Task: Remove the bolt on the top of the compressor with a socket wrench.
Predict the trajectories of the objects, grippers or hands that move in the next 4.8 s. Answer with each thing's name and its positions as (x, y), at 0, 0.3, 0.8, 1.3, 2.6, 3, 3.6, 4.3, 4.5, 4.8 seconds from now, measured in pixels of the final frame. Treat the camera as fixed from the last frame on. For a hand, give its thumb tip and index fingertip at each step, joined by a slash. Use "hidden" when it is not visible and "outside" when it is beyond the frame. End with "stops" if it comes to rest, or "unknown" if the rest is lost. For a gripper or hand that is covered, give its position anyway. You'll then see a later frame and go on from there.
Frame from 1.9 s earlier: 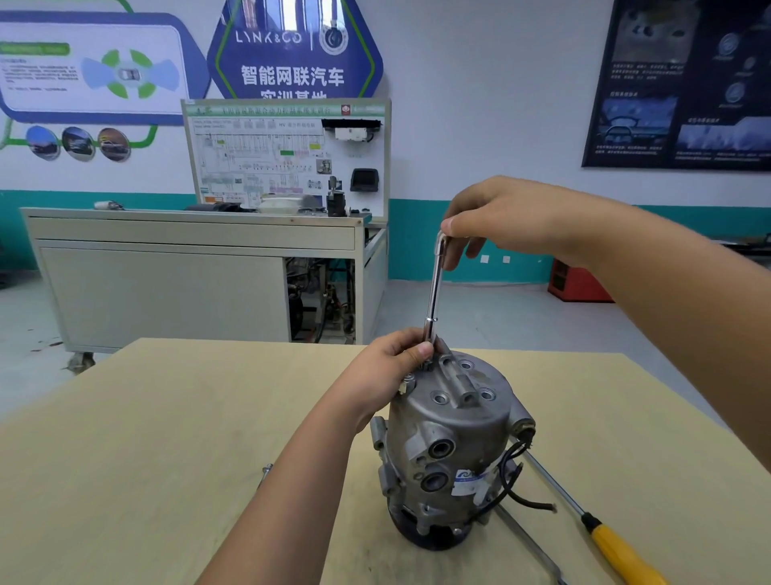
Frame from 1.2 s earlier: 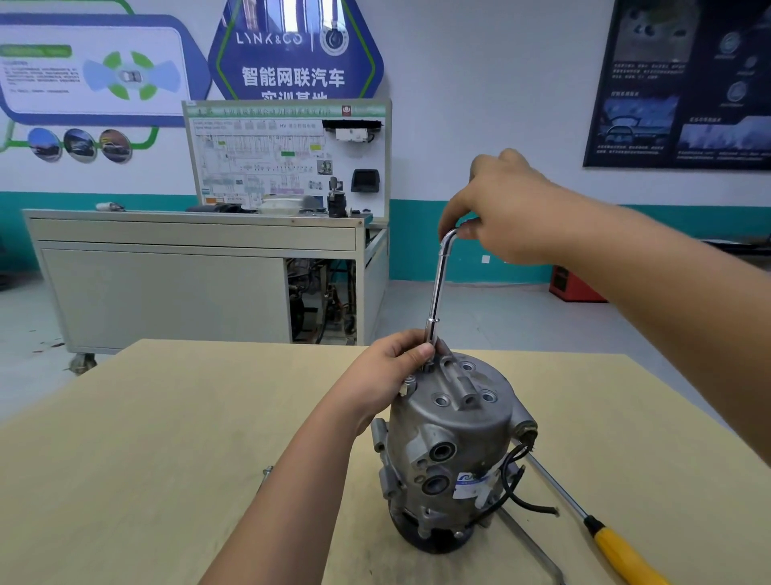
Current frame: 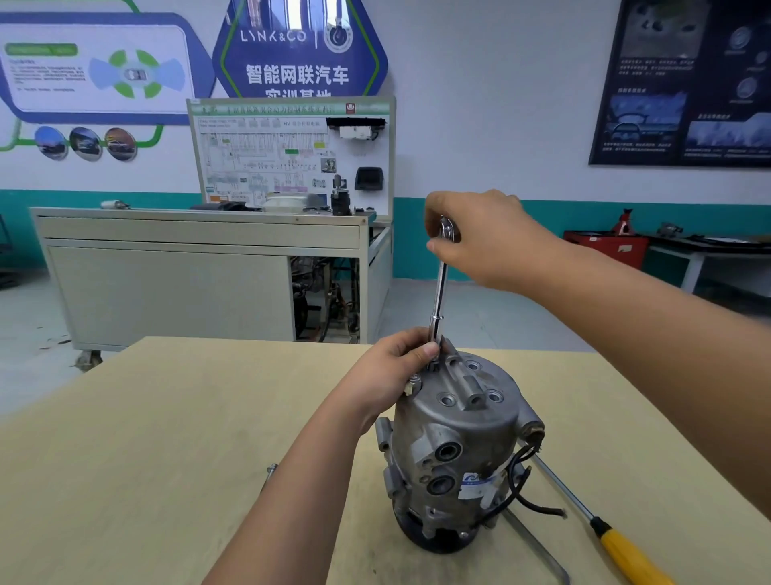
left hand: (433, 344)/(455, 348) (436, 345)/(455, 344) (437, 345)/(454, 340) (437, 346)/(454, 343) (437, 345)/(454, 342) (436, 344)/(454, 347) (430, 318)/(459, 321) (441, 324)/(456, 313) (434, 323)/(456, 323) (436, 337)/(455, 324)
right hand: (430, 230)/(426, 225) (426, 243)/(416, 218) (441, 230)/(404, 213) (401, 215)/(421, 233) (475, 213)/(437, 225) (472, 211)/(455, 219) (455, 217)/(419, 215) (424, 310)/(434, 304) (427, 306)/(434, 310) (433, 308)/(426, 310)

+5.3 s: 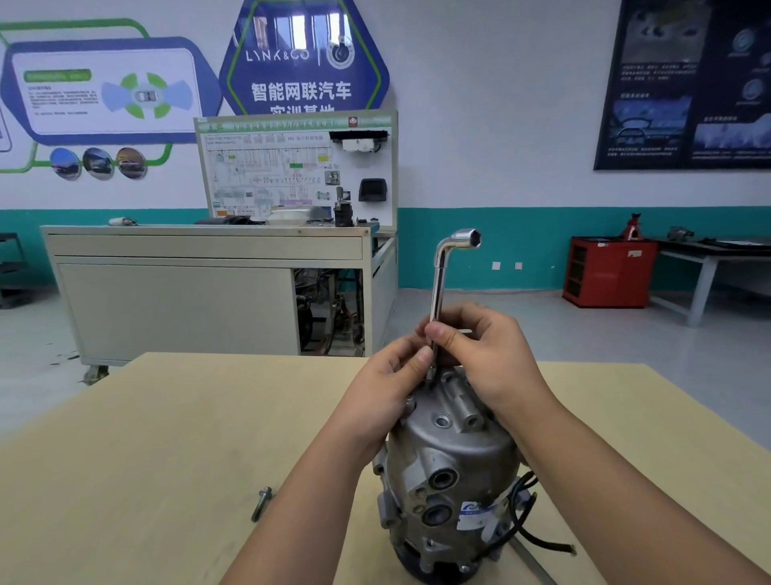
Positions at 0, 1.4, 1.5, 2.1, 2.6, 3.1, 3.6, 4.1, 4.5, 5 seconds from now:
L-shaped chrome socket wrench: (437, 299) (442, 299) (441, 298) (438, 297) (435, 298) (443, 294) (449, 292) (474, 284) (485, 291) (480, 299)
left hand: (432, 349)/(448, 336) (427, 352)/(445, 343) (427, 354)/(445, 341) (430, 358)/(442, 346) (431, 363)/(435, 346) (434, 362)/(441, 346) (421, 352)/(435, 347) (430, 366)/(435, 357) (430, 361)/(434, 355) (332, 362)/(335, 361)
right hand: (421, 325)/(419, 325) (422, 327)/(421, 311) (425, 325)/(424, 303) (419, 324)/(414, 312) (419, 326)/(417, 318) (416, 329)/(418, 330) (433, 320)/(424, 316) (450, 304)/(445, 302) (461, 296)/(457, 297) (462, 298)/(456, 301)

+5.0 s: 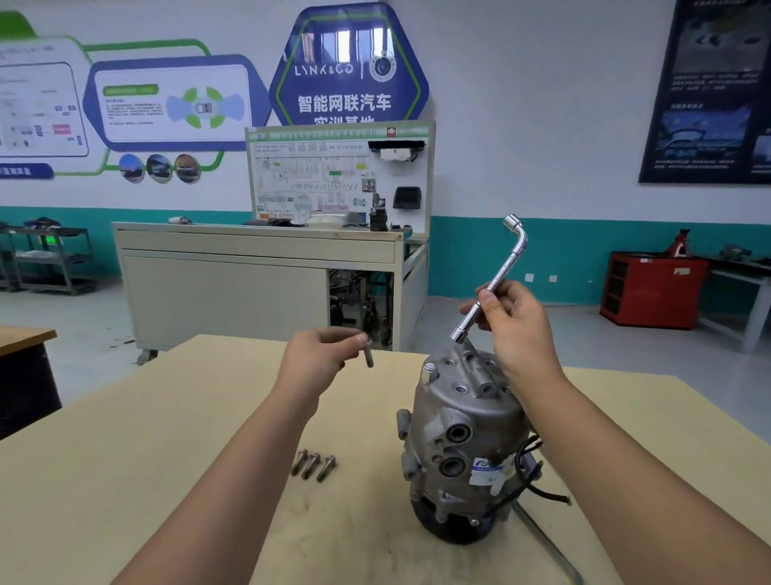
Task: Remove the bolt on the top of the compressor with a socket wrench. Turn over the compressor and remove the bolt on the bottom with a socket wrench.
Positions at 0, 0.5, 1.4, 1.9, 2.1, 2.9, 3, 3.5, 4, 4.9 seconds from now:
L-shaped chrome socket wrench: (495, 283) (484, 287) (480, 289) (576, 380) (561, 478) (554, 514) (553, 519) (548, 545) stops
steel flange bolt: (367, 355) (332, 459) (334, 466) stops
left hand: (365, 338)/(368, 337) (341, 437)/(341, 441) (369, 390)/(360, 379) (438, 469)/(414, 400) (450, 474)/(420, 400) (456, 485)/(415, 396) (453, 487)/(412, 396) (440, 461)/(414, 397) (433, 448)/(416, 412) (417, 428)/(419, 418)
right hand: (481, 287)/(476, 288) (470, 291)/(466, 292) (469, 291)/(465, 295) (567, 370)/(556, 380) (551, 461)/(551, 479) (507, 525)/(496, 444) (492, 536)/(495, 439) (489, 503)/(488, 429) (475, 479)/(492, 418) (497, 460)/(477, 435)

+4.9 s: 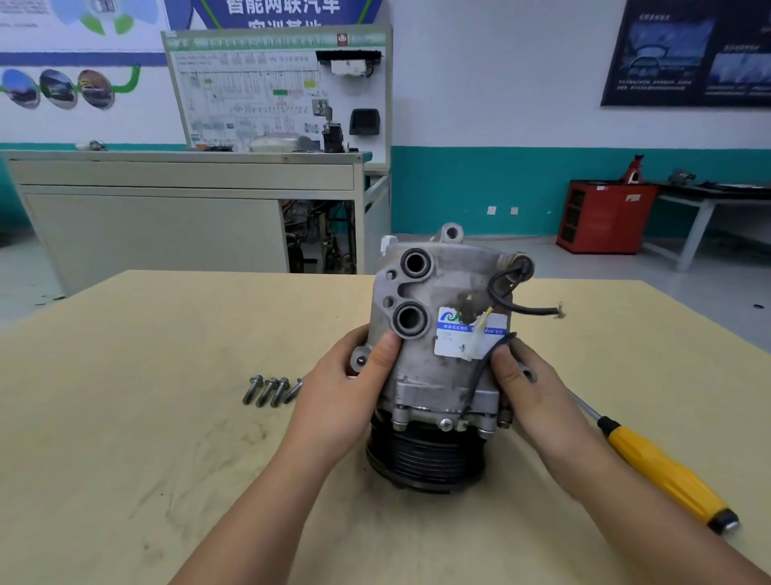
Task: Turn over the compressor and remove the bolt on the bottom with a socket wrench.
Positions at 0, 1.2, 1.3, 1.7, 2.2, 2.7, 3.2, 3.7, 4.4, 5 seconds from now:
gray metal compressor with black pulley: (437, 356) (424, 375) (423, 378) (425, 394) (421, 396) (418, 393) (415, 390) (415, 390) (432, 396) (443, 354)
left hand: (395, 323)/(394, 323) (365, 324)/(391, 373) (365, 327)/(390, 380) (366, 334)/(388, 401) (363, 333)/(384, 404) (381, 394)/(362, 400) (366, 376)/(365, 368) (370, 394)/(358, 357) (368, 357)/(364, 361) (349, 337)/(393, 397)
right hand: (493, 354)/(463, 335) (489, 351)/(440, 360) (486, 354)/(439, 367) (473, 356)/(441, 381) (480, 359)/(442, 381) (479, 391)/(452, 381) (481, 379)/(460, 359) (485, 384)/(471, 386) (495, 351)/(494, 381) (525, 318)/(489, 365)

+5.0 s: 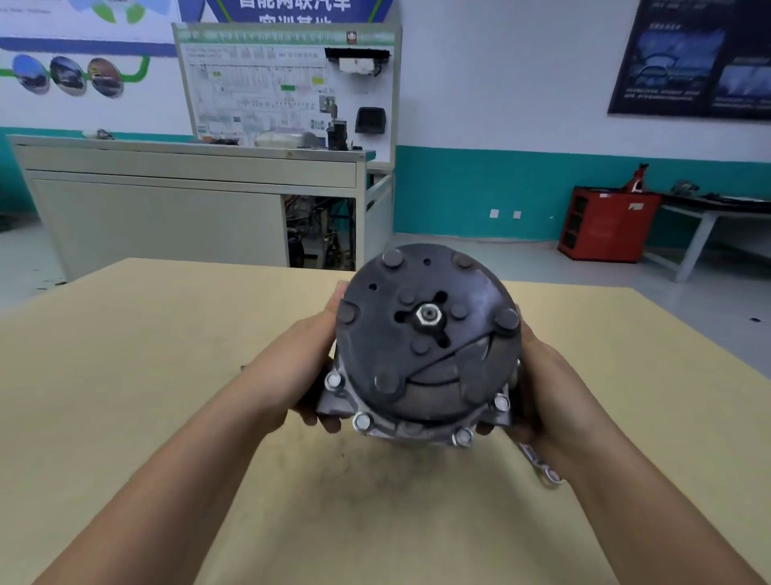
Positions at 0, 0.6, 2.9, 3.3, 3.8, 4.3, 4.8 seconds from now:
L-shaped chrome socket wrench: hidden hidden (524, 425) (522, 427) (555, 383) (563, 277) (538, 266)
gray metal compressor with black pulley: (425, 350) (414, 352) hidden (428, 333) stops
left hand: (333, 329)/(369, 385) (355, 271)/(357, 369) unknown
right hand: (496, 317)/(463, 360) (464, 369)/(462, 366) (496, 399)/(531, 419) (513, 416)/(533, 422) (549, 371)/(550, 401) (521, 282)/(543, 286) (495, 268)/(517, 271)

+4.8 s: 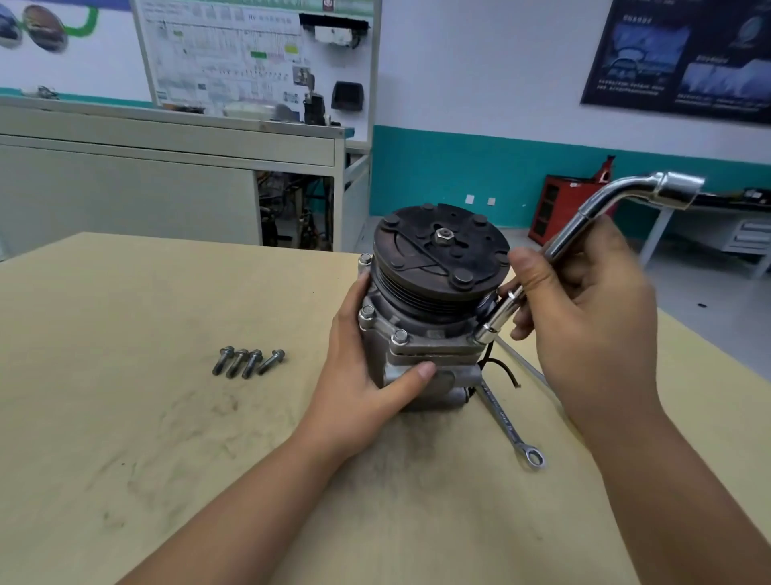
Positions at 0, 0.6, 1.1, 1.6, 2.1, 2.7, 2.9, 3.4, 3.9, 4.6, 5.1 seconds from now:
L-shaped chrome socket wrench: (566, 238) (535, 244) (553, 236) (537, 240) (533, 236) (510, 233) (519, 235) (519, 241) (524, 240) (515, 243) (515, 250)
gray metal compressor with black pulley: (431, 310) (427, 312) (426, 312) (427, 311) (427, 312) (425, 310) (428, 310) (434, 330) stops
left hand: (432, 364)/(369, 270) (434, 370)/(369, 270) (429, 369)/(371, 269) (428, 368)/(372, 266) (421, 363)/(375, 266) (438, 361)/(371, 266) (439, 361)/(371, 268) (476, 362)/(462, 327) (569, 223)/(548, 201) (527, 257)/(538, 254) (543, 270)/(541, 249)
right hand: (516, 241)/(533, 246) (486, 252)/(512, 286) (533, 182)/(526, 195) (632, 134)/(545, 215) (615, 120)/(545, 219) (516, 179)/(491, 197) (482, 239)/(483, 233) (480, 281)/(472, 273) (481, 289)/(472, 266) (484, 296)/(490, 284) (479, 303)/(483, 281)

